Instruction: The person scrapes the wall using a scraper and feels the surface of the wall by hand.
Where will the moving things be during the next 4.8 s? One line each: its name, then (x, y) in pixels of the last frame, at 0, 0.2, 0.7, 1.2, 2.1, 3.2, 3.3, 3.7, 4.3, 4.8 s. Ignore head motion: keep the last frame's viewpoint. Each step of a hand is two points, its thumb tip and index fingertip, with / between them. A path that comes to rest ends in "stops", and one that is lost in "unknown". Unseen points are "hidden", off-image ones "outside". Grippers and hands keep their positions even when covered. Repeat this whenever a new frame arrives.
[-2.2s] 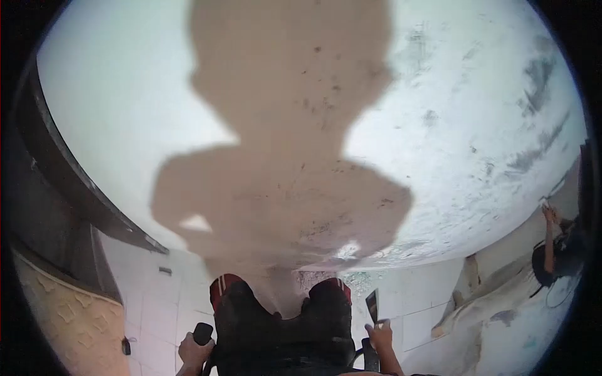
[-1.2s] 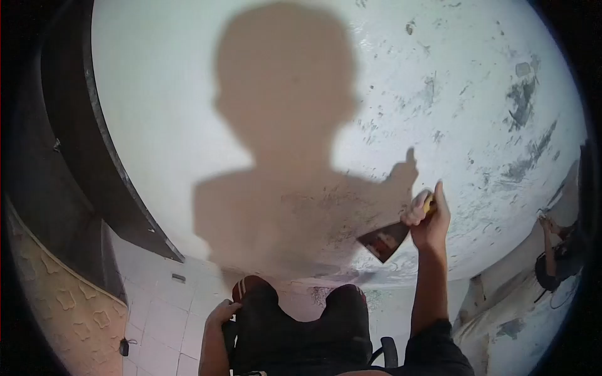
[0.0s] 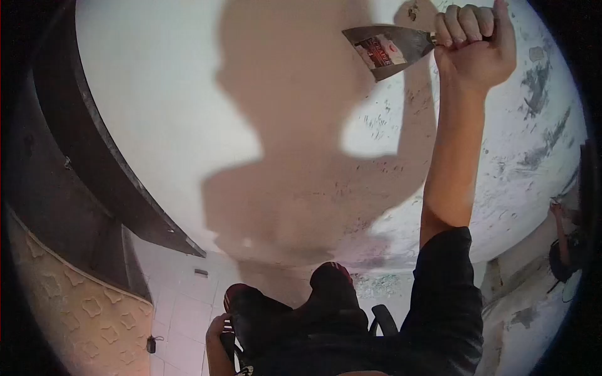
metal scraper with red label: (406, 46) (408, 51) (409, 55) (403, 43) (370, 58) (427, 69) (407, 71) (429, 76) (436, 92) (440, 106)
right hand: (511, 19)/(499, 47) (499, 23)/(494, 54) (509, 33)/(500, 62) (516, 30)/(506, 56) (479, 7)/(468, 37) (524, 72)/(506, 97) (523, 69)/(501, 92) (530, 81)/(508, 104) (528, 111)/(504, 132) (527, 125)/(501, 142)

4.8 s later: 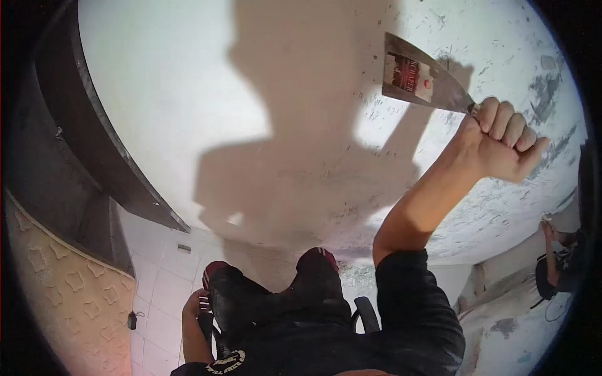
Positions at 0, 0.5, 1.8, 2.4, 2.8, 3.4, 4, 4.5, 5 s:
metal scraper with red label: (442, 86) (413, 98) (401, 107) (412, 112) (392, 115) (376, 126) (386, 128) (402, 124) (420, 117)
right hand: (536, 120)/(506, 134) (510, 129)/(479, 146) (495, 130)/(467, 151) (499, 147)/(465, 158) (490, 147)/(459, 161) (470, 155)/(434, 166) (472, 160)/(442, 174) (486, 161)/(454, 174) (502, 151)/(473, 168)

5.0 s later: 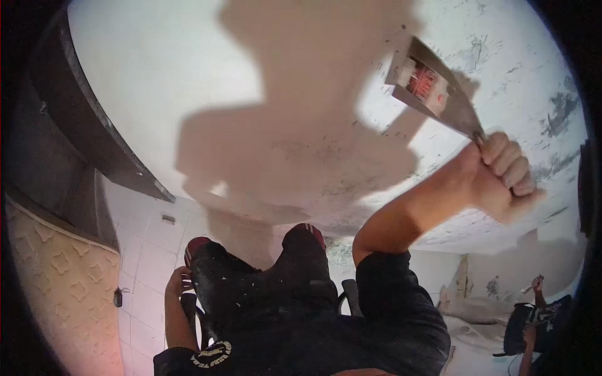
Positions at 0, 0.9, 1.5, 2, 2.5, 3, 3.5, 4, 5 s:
metal scraper with red label: (453, 106) (419, 67) (456, 70) (411, 57) (451, 53) (452, 49) (446, 45) (379, 55) (431, 50)
right hand: (534, 168)/(504, 179) (540, 123)/(505, 134) (560, 132)/(528, 141) (539, 95)/(508, 112) (569, 118)/(540, 137) unknown

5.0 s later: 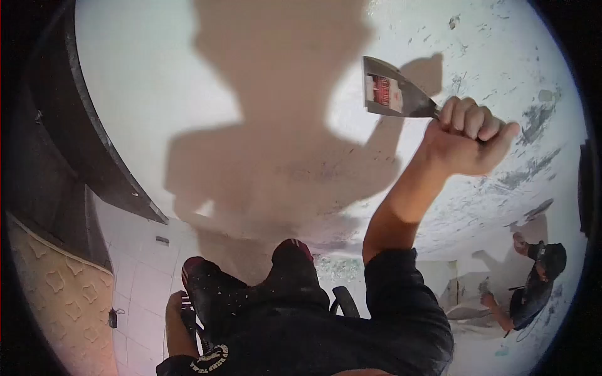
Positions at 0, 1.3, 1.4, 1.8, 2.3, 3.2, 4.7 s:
metal scraper with red label: (414, 99) (442, 94) (448, 95) (438, 98) (445, 106) (424, 81) (431, 57)
right hand: (518, 136)/(486, 151) (531, 139)/(503, 150) (533, 148)/(505, 158) (513, 122)/(485, 136) (529, 156)/(500, 163) (527, 128)/(496, 136) (538, 101)/(514, 112)

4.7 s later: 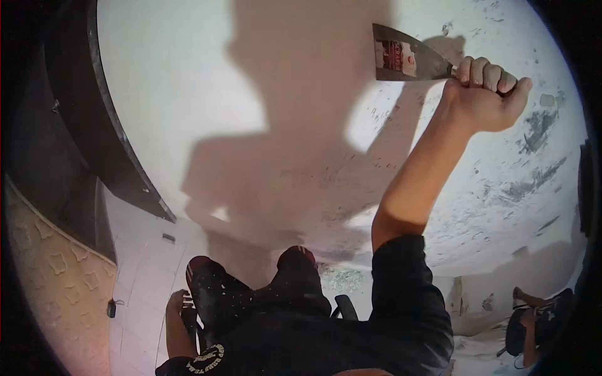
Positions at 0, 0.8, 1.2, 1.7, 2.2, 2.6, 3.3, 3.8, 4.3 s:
metal scraper with red label: (426, 62) (420, 60) (422, 79) (419, 76) (424, 72) (422, 89) (402, 93) (395, 84) (409, 80)
right hand: (530, 98)/(507, 110) (514, 73)/(493, 89) (522, 113)/(499, 122) (528, 138)/(500, 144) (513, 96)/(485, 109) (520, 139)/(489, 143) (501, 140)/(470, 146) (500, 125)/(467, 138) (512, 122)/(485, 133)

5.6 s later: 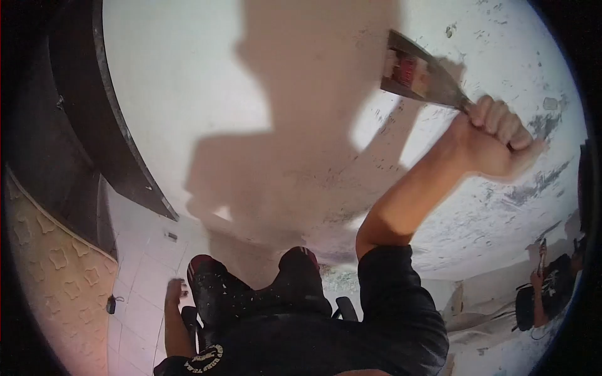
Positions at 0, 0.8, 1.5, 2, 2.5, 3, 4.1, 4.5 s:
metal scraper with red label: (438, 83) (415, 63) (398, 65) (405, 72) (415, 77) (417, 77) (449, 82) (443, 78)
left hand: (180, 277)/(183, 280) (292, 54)/(289, 22) (292, 58)/(285, 27) (288, 61)/(285, 32) (298, 62)/(295, 33) (296, 63)/(294, 33) (290, 76)/(287, 45) (288, 79)/(286, 48)
right hand: (531, 126)/(502, 140) (530, 97)/(503, 112) (525, 99)/(497, 117) (516, 104)/(488, 122) (522, 103)/(496, 120) (523, 93)/(498, 113) (533, 107)/(516, 130) (524, 89)/(501, 110)

